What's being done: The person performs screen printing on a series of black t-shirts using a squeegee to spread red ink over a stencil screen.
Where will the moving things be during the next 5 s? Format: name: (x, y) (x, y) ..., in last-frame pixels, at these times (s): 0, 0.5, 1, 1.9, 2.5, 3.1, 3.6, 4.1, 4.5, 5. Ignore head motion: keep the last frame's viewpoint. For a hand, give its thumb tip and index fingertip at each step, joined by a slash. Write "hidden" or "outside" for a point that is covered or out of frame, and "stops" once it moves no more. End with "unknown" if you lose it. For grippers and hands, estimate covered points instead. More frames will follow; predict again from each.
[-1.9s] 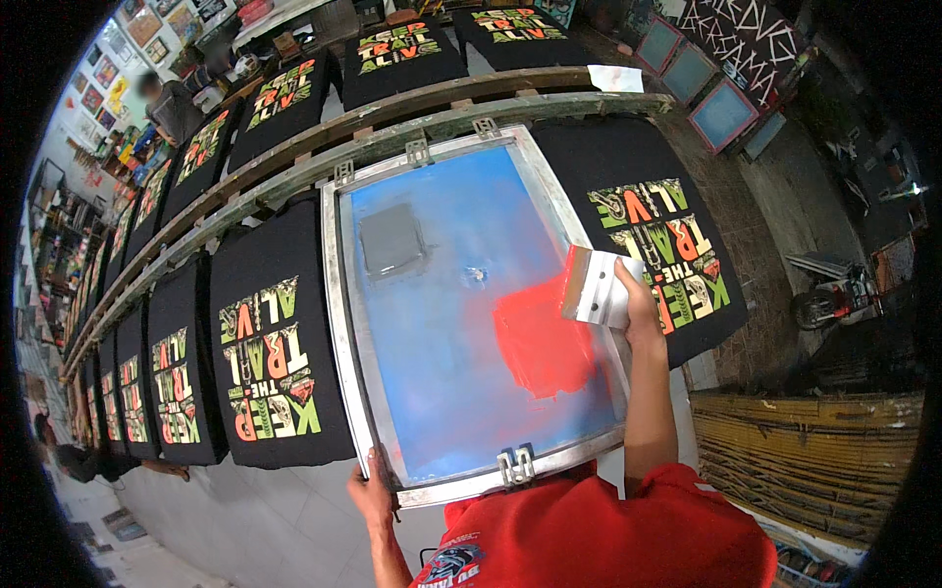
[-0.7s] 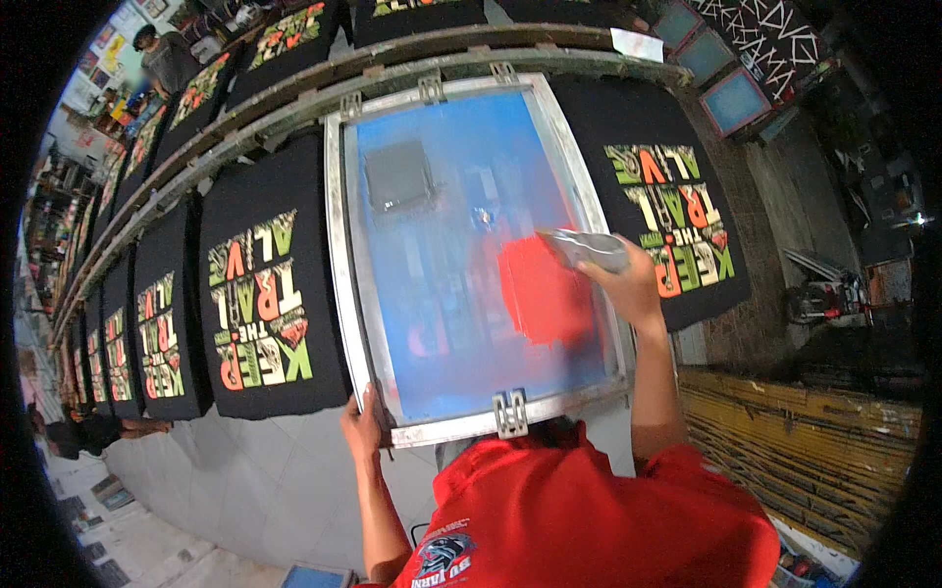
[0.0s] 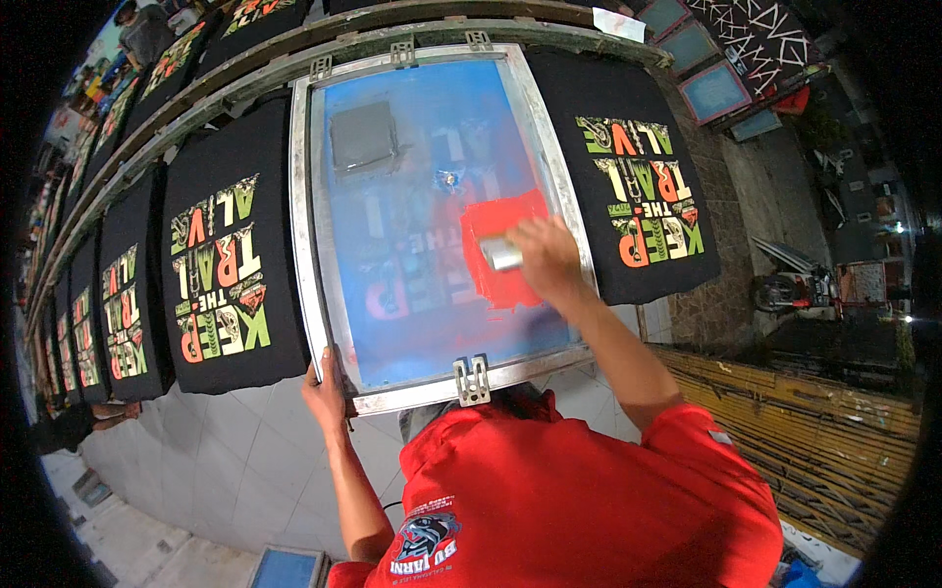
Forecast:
aluminum printing screen with blue mesh: (442, 218) (446, 218) (445, 218) (445, 222) (444, 219) (439, 219) (290, 267) (215, 288) (222, 273) (267, 260)
metal-handled squeegee: (508, 250) (527, 304) (531, 314) (528, 319) (539, 206) (582, 193) (460, 217) (334, 250) (341, 244) (307, 258)
left hand: (325, 352)/(330, 355) (329, 350)/(330, 351) (328, 349)/(330, 352) (329, 351)/(331, 351) (329, 347)/(331, 350) (318, 355)/(328, 361) (228, 408)/(242, 415) (177, 393)/(189, 401) (180, 383)/(190, 385) (190, 379)/(202, 383)
right hand: (518, 242)/(516, 240) (539, 308)/(529, 299) (545, 317)/(535, 308) (539, 325)/(530, 316) (540, 226)/(547, 201) (608, 172)/(589, 169) (488, 188)/(470, 182) (346, 223)/(346, 216) (357, 219)/(353, 210) (296, 255)/(321, 241)

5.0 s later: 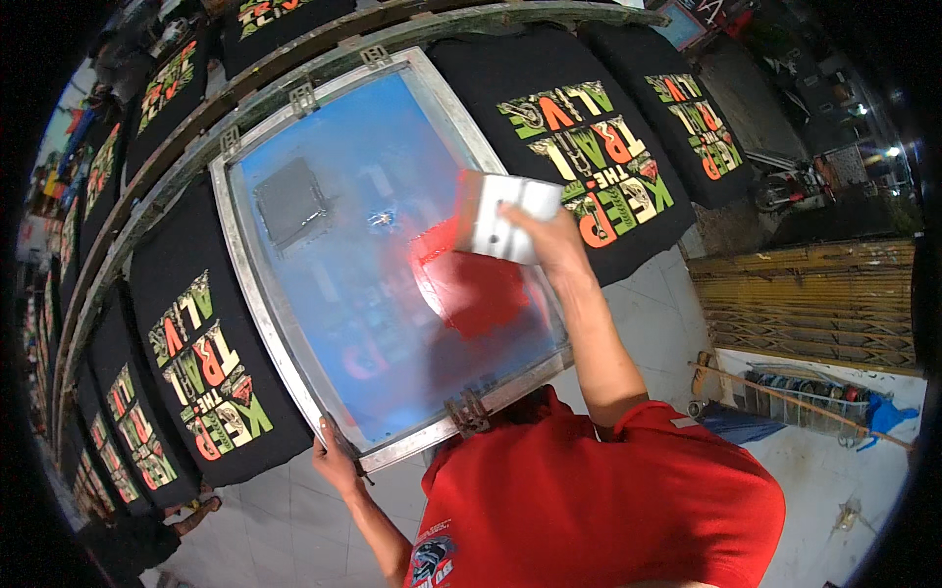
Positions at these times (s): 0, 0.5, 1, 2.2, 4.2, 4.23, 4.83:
aluminum printing screen with blue mesh: (386, 257) (383, 254) (388, 256) (391, 262) (402, 260) (403, 262) (271, 346)
metal-handled squeegee: (505, 216) (464, 287) (441, 228) (493, 323) (510, 189) (511, 191) (346, 274)
left hand: (322, 424)/(334, 424) (320, 422)/(329, 420) (324, 418)/(328, 415) (325, 420)/(330, 416) (300, 426)/(315, 426) (299, 429)/(315, 429) (243, 499)/(260, 498)
right hand: (503, 211)/(507, 200) (483, 288)/(473, 277) (464, 216)/(453, 217) (508, 324)/(497, 319) (532, 158)/(512, 171) (533, 160)/(513, 173) (358, 238)/(355, 241)

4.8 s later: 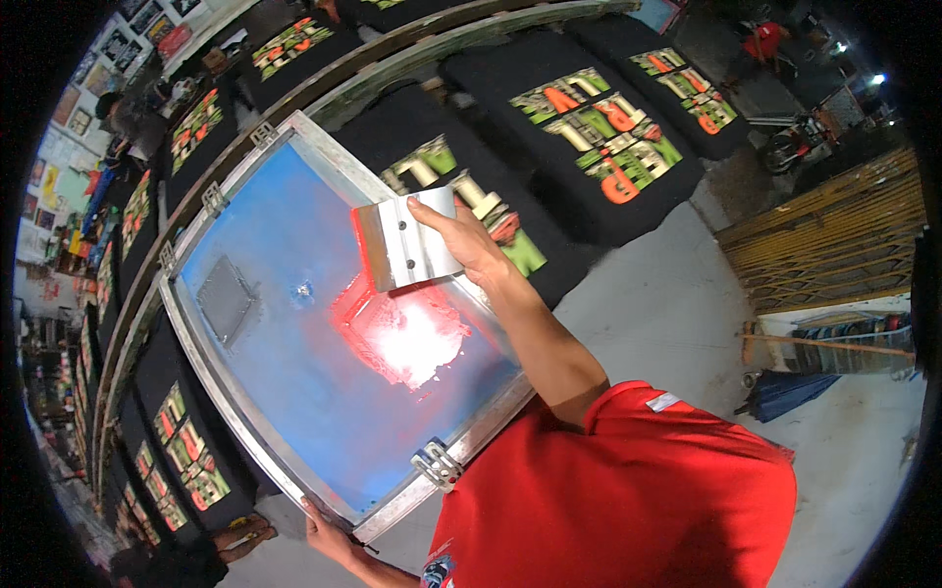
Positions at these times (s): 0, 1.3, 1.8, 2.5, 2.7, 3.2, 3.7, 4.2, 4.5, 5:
aluminum printing screen with blue mesh: (336, 323) (269, 374) (292, 353) (275, 377) (274, 377) (279, 374) (303, 350) (290, 368) stops
metal-handled squeegee: (406, 241) (348, 307) (337, 333) (308, 369) (311, 368) (317, 361) (334, 336) (297, 358) (297, 365) (300, 366)
left hand: (304, 500)/(322, 501) (257, 489)/(267, 488) (258, 487)/(267, 485) (257, 506)/(245, 499) (256, 504)/(238, 497) (258, 503)/(253, 501) (261, 492)/(274, 493) (277, 496)/(285, 488) stops
right hand: (416, 203)/(410, 215) (350, 285)/(355, 281) (347, 316)/(352, 314) (313, 364)/(318, 363) (314, 364)/(321, 362) (324, 344)/(330, 339) (324, 345)/(328, 326) (306, 349)/(299, 350) (307, 359)/(302, 357) (310, 361)/(303, 356)

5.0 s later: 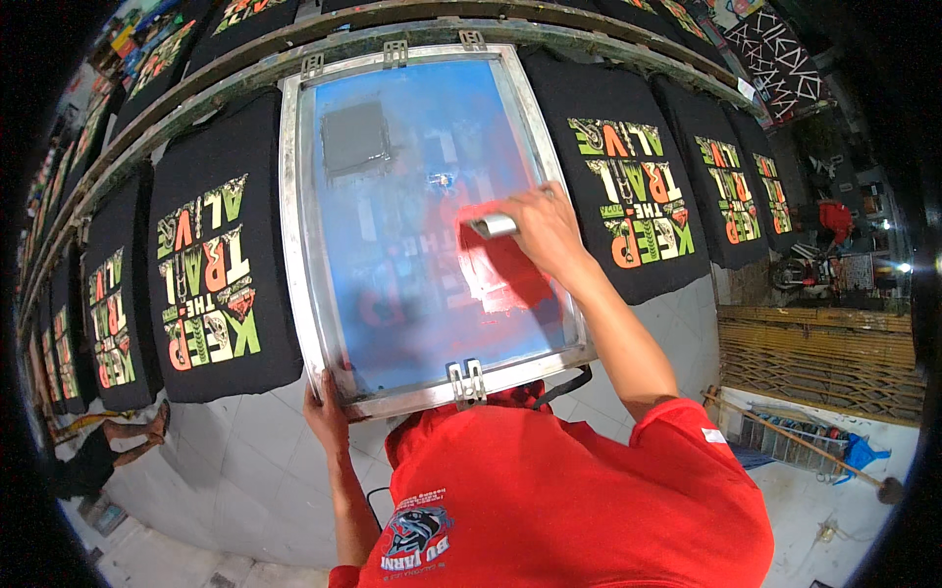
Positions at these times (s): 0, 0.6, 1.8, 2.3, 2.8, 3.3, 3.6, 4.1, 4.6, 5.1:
aluminum printing screen with blue mesh: (430, 225) (430, 226) (432, 226) (430, 226) (435, 228) (509, 245) (628, 240) (657, 202) (633, 190) (638, 195)
metal-handled squeegee: (495, 225) (488, 219) (492, 212) (523, 296) (599, 215) (632, 226) (712, 236) (721, 196) (719, 201) (725, 194)
left hand: (325, 376)/(326, 372) (325, 378)/(326, 374) (326, 377)/(327, 374) (327, 377)/(328, 375) (315, 381)/(323, 382) (357, 393)/(360, 395) (507, 371)/(495, 374) (572, 314)/(558, 322) (580, 307)/(561, 316) (579, 299)/(556, 309)
right hand: (518, 225)/(504, 218) (515, 218)/(499, 212) (520, 212)/(499, 205) (540, 302)/(532, 285) (621, 194)/(601, 189) (661, 213)/(642, 205) (733, 227)/(717, 218) (741, 189)/(725, 181) (736, 192)/(719, 184) (734, 195)/(724, 187)

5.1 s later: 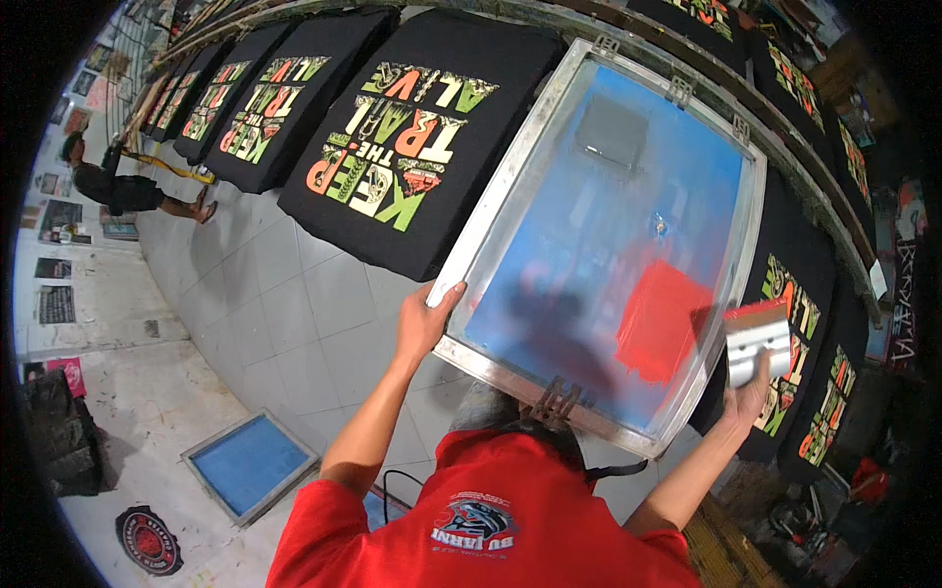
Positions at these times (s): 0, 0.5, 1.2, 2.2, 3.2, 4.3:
aluminum printing screen with blue mesh: (618, 243) (616, 240) (619, 250) (620, 249) (623, 253) (740, 341)
metal-handled squeegee: (757, 341) (701, 304) (649, 358) (673, 289) (667, 356) (786, 394)
left hand: (459, 286)/(449, 287) (459, 279)/(446, 280) (452, 278)/(449, 280) (453, 277)/(447, 278) (450, 276)/(445, 277) (542, 354)/(527, 373)
right hand: (765, 348)/(764, 334) (700, 319)/(712, 304) (656, 375)/(654, 354) (685, 308)/(682, 292) (668, 373)/(678, 359) (805, 395)/(792, 381)

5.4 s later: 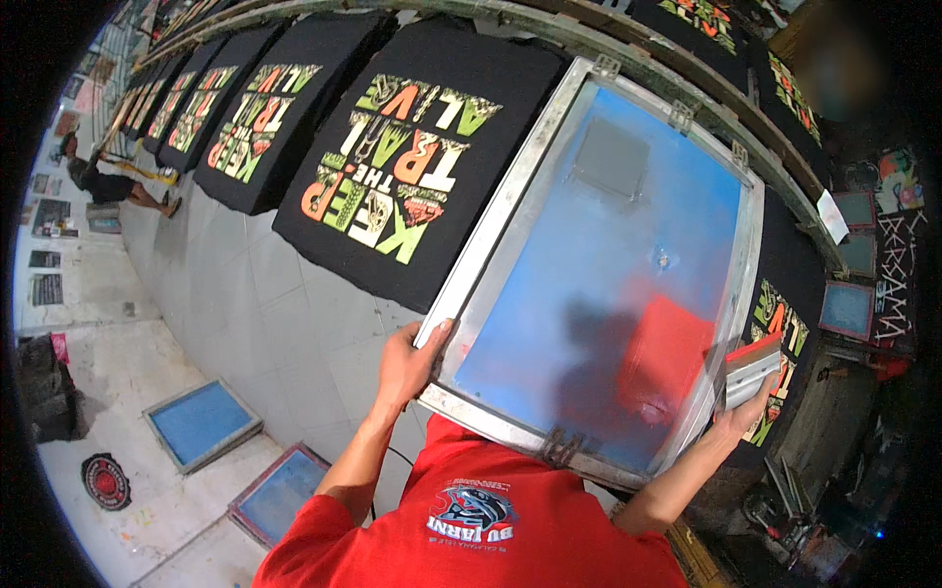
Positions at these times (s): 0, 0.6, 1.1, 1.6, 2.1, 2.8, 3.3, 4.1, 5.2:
aluminum printing screen with blue mesh: (618, 265) (615, 267) (616, 269) (618, 279) (618, 276) (622, 276) (618, 276) (619, 276) (686, 343)
metal-handled squeegee: (751, 370) (753, 364) (701, 338) (673, 322) (664, 359) (678, 344) (653, 380) (671, 377) (764, 432)
left hand: (447, 324)/(437, 336) (456, 317)/(445, 331) (453, 308)/(448, 321) (451, 303)/(443, 313) (451, 304)/(440, 315) (454, 303)/(446, 314) (447, 304)/(443, 316) (454, 304)/(444, 317) (529, 348)/(504, 352)
right hand: (778, 371)/(766, 352) (776, 366)/(765, 349) (703, 354)/(714, 342) (685, 329)/(682, 321) (677, 370)/(675, 356) (688, 350)/(688, 341) (666, 382)/(663, 368) (673, 385)/(677, 380) (781, 444)/(777, 423)

